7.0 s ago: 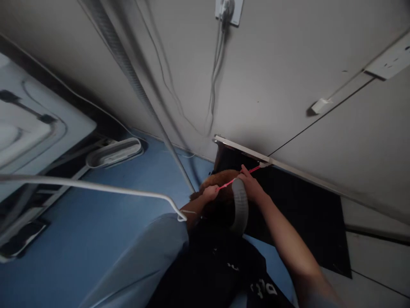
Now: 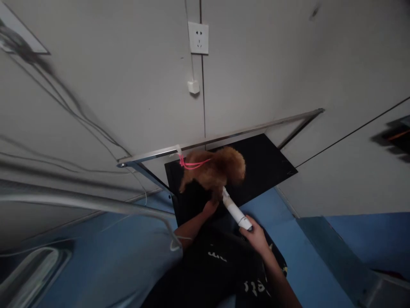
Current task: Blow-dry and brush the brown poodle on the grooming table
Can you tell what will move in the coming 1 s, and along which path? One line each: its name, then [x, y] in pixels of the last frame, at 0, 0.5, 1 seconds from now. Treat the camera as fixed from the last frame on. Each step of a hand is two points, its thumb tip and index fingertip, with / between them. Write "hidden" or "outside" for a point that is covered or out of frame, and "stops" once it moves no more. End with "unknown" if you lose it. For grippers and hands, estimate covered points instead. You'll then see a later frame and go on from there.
white dryer nozzle with gray hose: [236, 212] [234, 203] [210, 203]
right hand: [243, 227]/[245, 215] [238, 220]/[240, 207] [216, 221]/[216, 209]

